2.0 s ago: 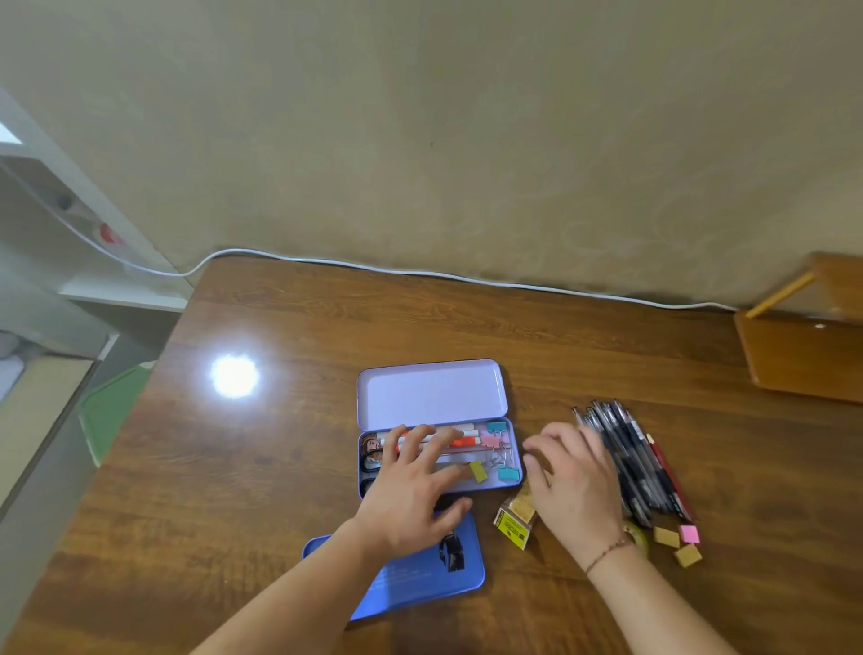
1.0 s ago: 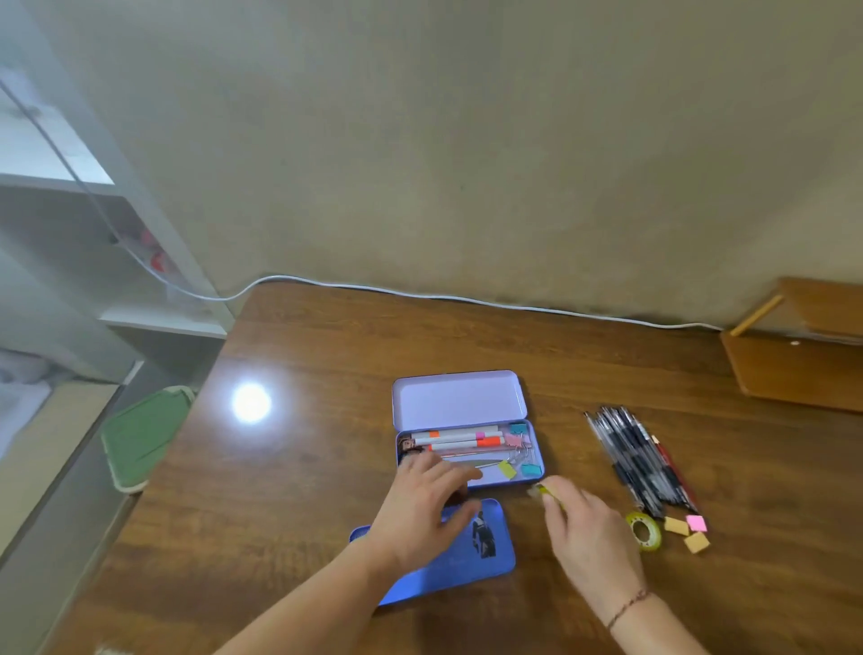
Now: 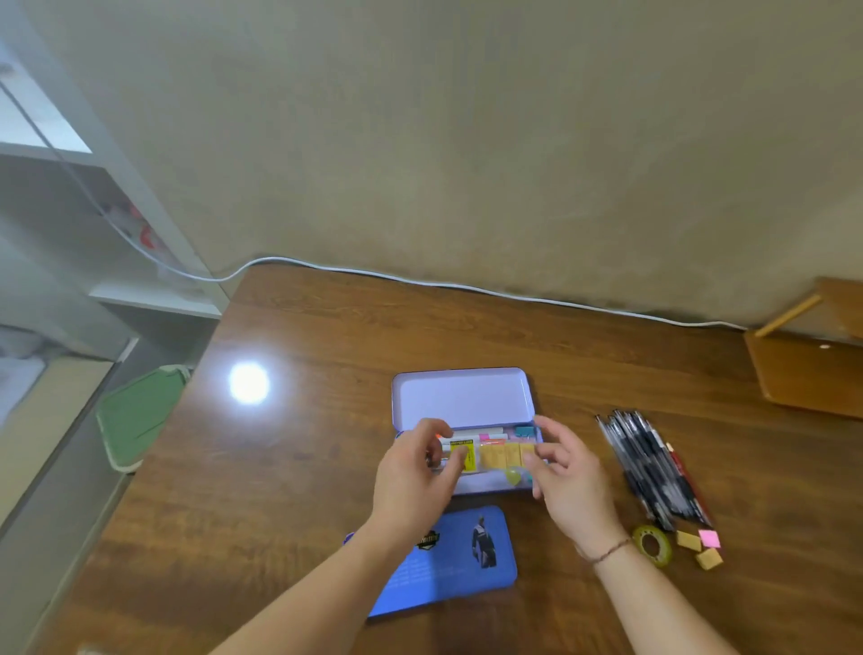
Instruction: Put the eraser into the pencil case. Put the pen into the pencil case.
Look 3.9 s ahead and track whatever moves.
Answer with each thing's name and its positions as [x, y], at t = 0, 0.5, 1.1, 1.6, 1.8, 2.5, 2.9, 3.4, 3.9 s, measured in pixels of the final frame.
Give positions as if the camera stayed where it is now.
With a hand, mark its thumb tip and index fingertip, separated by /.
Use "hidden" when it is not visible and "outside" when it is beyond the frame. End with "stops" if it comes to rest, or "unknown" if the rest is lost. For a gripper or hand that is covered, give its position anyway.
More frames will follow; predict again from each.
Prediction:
pack of yellow erasers: [488, 455] [496, 454] [491, 461] [463, 474] [462, 473] [472, 468] stops
blue pencil case tray: [431, 563] [431, 563] [431, 563] [431, 563] [431, 563] [431, 563] [478, 560] [531, 546] [554, 547]
black gel pen: hidden hidden hidden hidden hidden hidden hidden [639, 462] [559, 559]
left hand: [459, 448]/[450, 439] [480, 436]/[479, 434] [465, 458]/[472, 442] [464, 497]/[465, 431] [461, 498]/[463, 431] [435, 538]/[426, 480] [470, 626]/[465, 536] [529, 608]/[517, 519] [558, 603]/[512, 507]
right hand: [525, 454]/[524, 427] [524, 451]/[518, 438] [494, 467]/[483, 443] [477, 476]/[470, 467] [479, 470]/[469, 469] [511, 581]/[523, 570] [557, 569]/[571, 588] [635, 485]/[645, 482] [571, 569]/[582, 559]

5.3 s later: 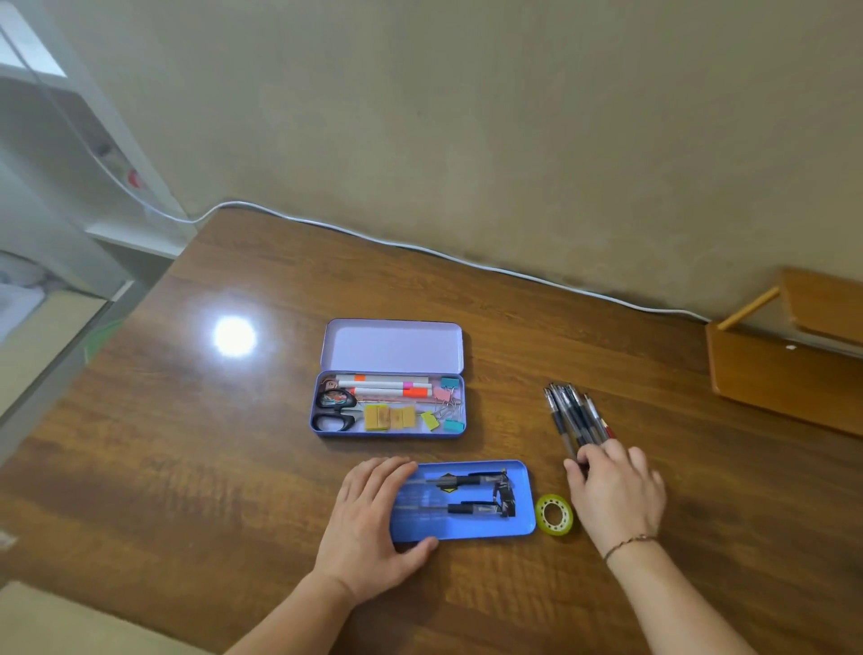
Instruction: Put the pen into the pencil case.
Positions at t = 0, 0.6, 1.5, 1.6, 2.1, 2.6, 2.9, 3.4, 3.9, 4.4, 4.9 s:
black gel pen: [454, 481] [454, 481] [454, 481] [454, 481] [454, 481] [454, 481] [454, 481] [454, 481] [454, 481] [440, 472] [436, 465]
black gel pen: hidden hidden hidden hidden [616, 441] [605, 425] [588, 435] [441, 498] [458, 566] stops
left hand: [436, 541]/[418, 464] [437, 543]/[419, 461] [436, 542]/[419, 463] [436, 542]/[419, 461] [437, 540]/[419, 457] [438, 540]/[423, 468] [438, 542]/[422, 466] [432, 527]/[420, 467] [399, 494]/[401, 467] [382, 486]/[395, 472] [389, 481]/[397, 469]
right hand: [567, 459]/[578, 461] [551, 453]/[559, 447] [578, 449]/[590, 442] [585, 448]/[596, 448] [503, 500]/[496, 488] [602, 449]/[617, 429] [590, 443]/[596, 444] [448, 524]/[451, 493] [495, 465]/[506, 461] [480, 468]/[482, 465] [514, 477]/[511, 469]

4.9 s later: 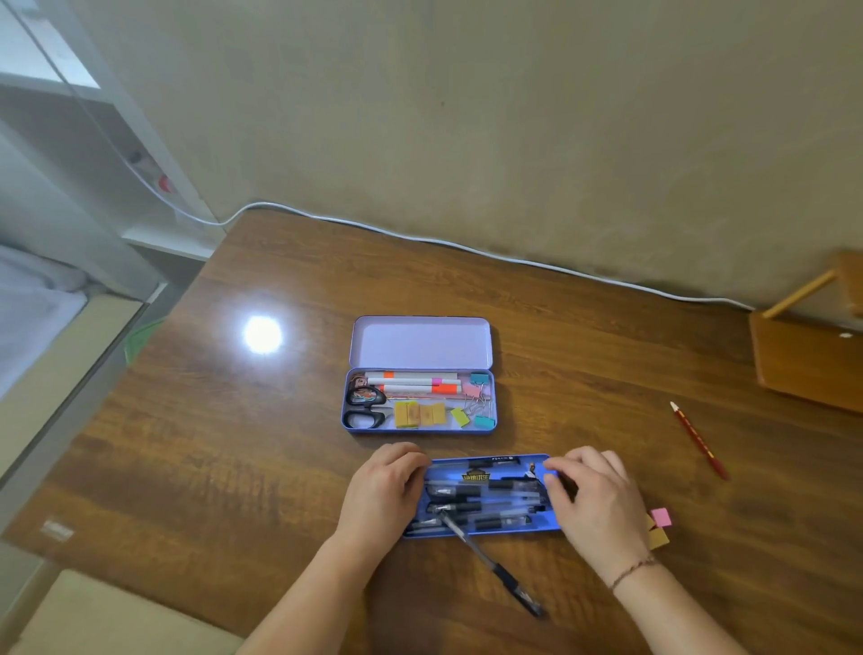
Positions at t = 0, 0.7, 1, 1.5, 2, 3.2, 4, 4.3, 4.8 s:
black gel pen: [485, 488] [508, 456] [486, 459] [470, 470] [462, 471] [458, 468] stops
black gel pen: hidden hidden hidden hidden [468, 493] [468, 493] [468, 488] [471, 479] [485, 439]
left hand: [420, 478]/[428, 466] [475, 431]/[484, 411] [488, 407]/[489, 370] [444, 469]/[442, 468] [425, 481]/[431, 474] [422, 470]/[417, 471] [424, 485]/[423, 477] [416, 464]/[419, 448] [477, 454]/[495, 437]
right hand: [548, 474]/[545, 466] [549, 430]/[535, 422] [494, 415]/[498, 388] [503, 477]/[509, 472] [493, 481]/[497, 475] [488, 471]/[495, 463] [504, 488]/[503, 490] [518, 482]/[512, 489] [498, 463]/[500, 454]

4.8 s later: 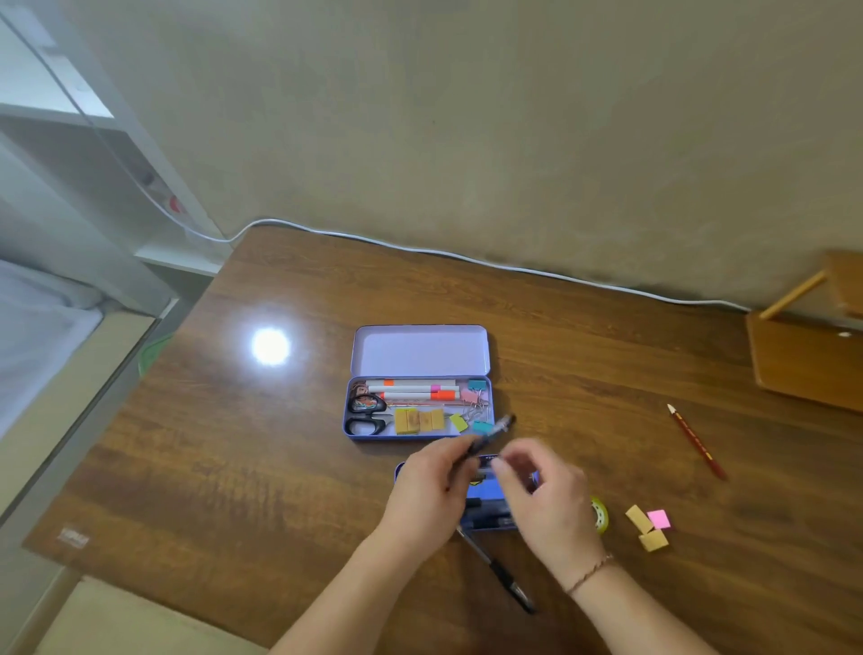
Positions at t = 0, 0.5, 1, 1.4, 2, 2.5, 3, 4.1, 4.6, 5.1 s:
black gel pen: [479, 443] [475, 477] [464, 475] [455, 473] stops
black gel pen: [476, 503] [476, 503] [476, 503] [476, 502] [464, 491] [452, 483] stops
black gel pen: hidden hidden hidden [469, 511] [469, 511] [469, 511] [469, 511] [506, 497] [517, 500] [488, 495]
left hand: [473, 457]/[490, 441] [443, 489]/[456, 470] [420, 489]/[429, 484] [425, 502]/[434, 494] [427, 501]/[426, 493] [414, 495]/[414, 485] [416, 494]/[413, 484] [481, 509]/[487, 494] [420, 492]/[435, 481] [429, 499]/[431, 471]
right hand: [493, 466]/[494, 458] [526, 479]/[520, 474] [504, 477]/[514, 485] [537, 508]/[534, 508] [510, 497]/[511, 484] [493, 484]/[498, 481] [526, 518]/[517, 501] [516, 506]/[524, 456] [558, 505]/[550, 494] [544, 498]/[538, 488]

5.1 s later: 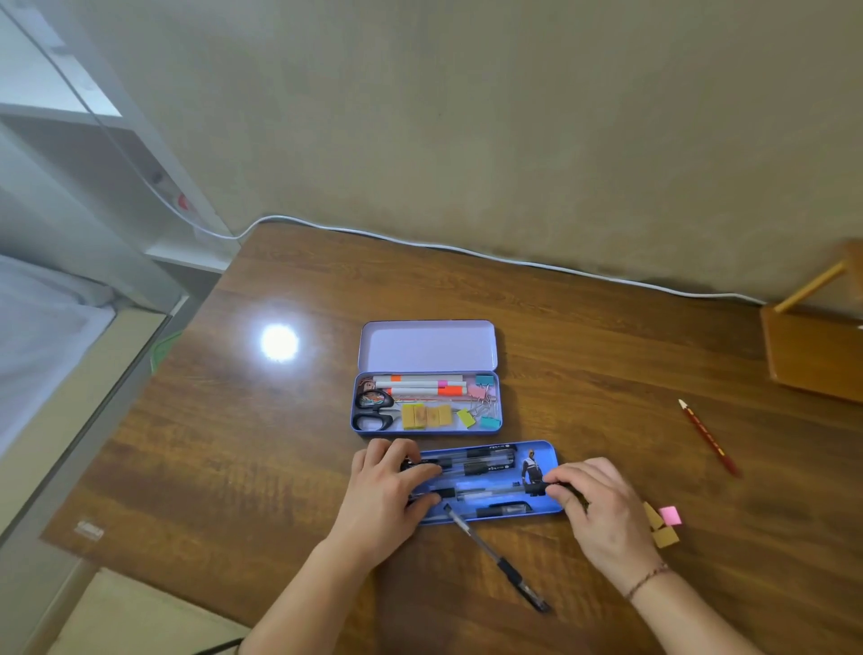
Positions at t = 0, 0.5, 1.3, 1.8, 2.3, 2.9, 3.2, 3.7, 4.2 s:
black gel pen: [476, 512] [476, 512] [476, 512] [476, 512] [476, 512] [475, 506] [514, 499] [467, 492] [450, 489]
black gel pen: [496, 490] [494, 487] [465, 478] stops
left hand: [437, 494]/[438, 467] [425, 478]/[416, 473] [416, 489]/[408, 472] [416, 474]/[406, 471] [445, 517]/[450, 487] [470, 541]/[472, 510] [516, 505]/[522, 485] [440, 488]/[433, 475] [418, 503]/[417, 482]
right hand: [553, 494]/[547, 484] [533, 491]/[530, 485] [491, 483]/[496, 476] [505, 475]/[511, 470] [521, 515]/[527, 500] [537, 495]/[526, 500] [532, 487]/[526, 492] [505, 500]/[503, 490] [466, 494]/[474, 493]

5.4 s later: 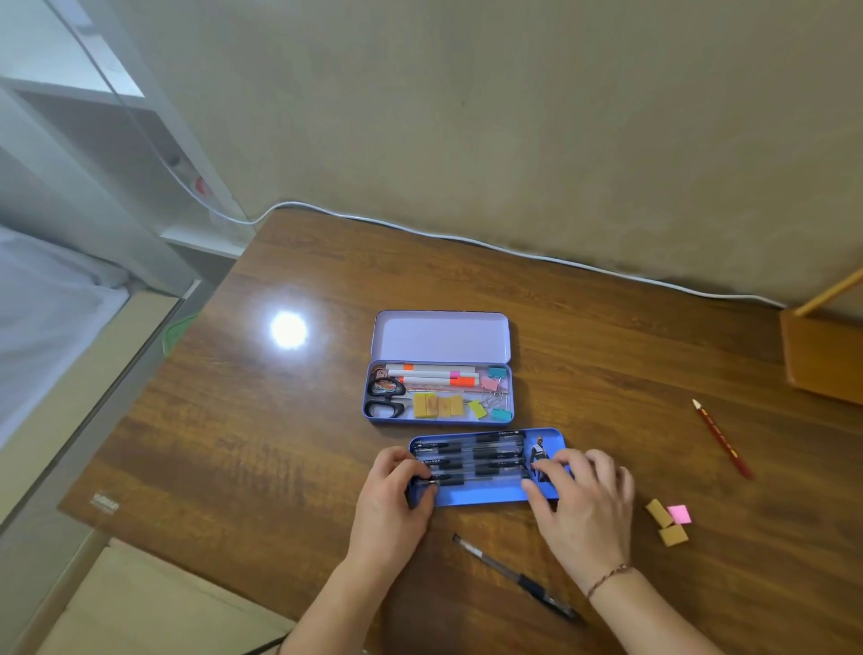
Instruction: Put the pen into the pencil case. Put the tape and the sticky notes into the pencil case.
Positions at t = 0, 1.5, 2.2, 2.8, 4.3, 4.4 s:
black gel pen: [516, 578] [476, 486] [472, 487] [472, 487] hidden hidden
red pencil: [723, 438] [723, 438] [611, 442] [471, 497] [434, 499] hidden
small yellow and pink sticky note pads: [670, 521] [670, 521] [670, 521] [670, 521] [654, 507] [627, 492]
left hand: [435, 488]/[430, 476] [453, 496]/[455, 485] [420, 472]/[417, 436] [427, 479]/[422, 440] [530, 499]/[522, 446] [524, 500]/[516, 445]
right hand: [529, 485]/[539, 475] [511, 496]/[515, 479] [631, 450]/[628, 450] [509, 517]/[493, 496] [646, 514]/[651, 514] [630, 490]/[626, 499]

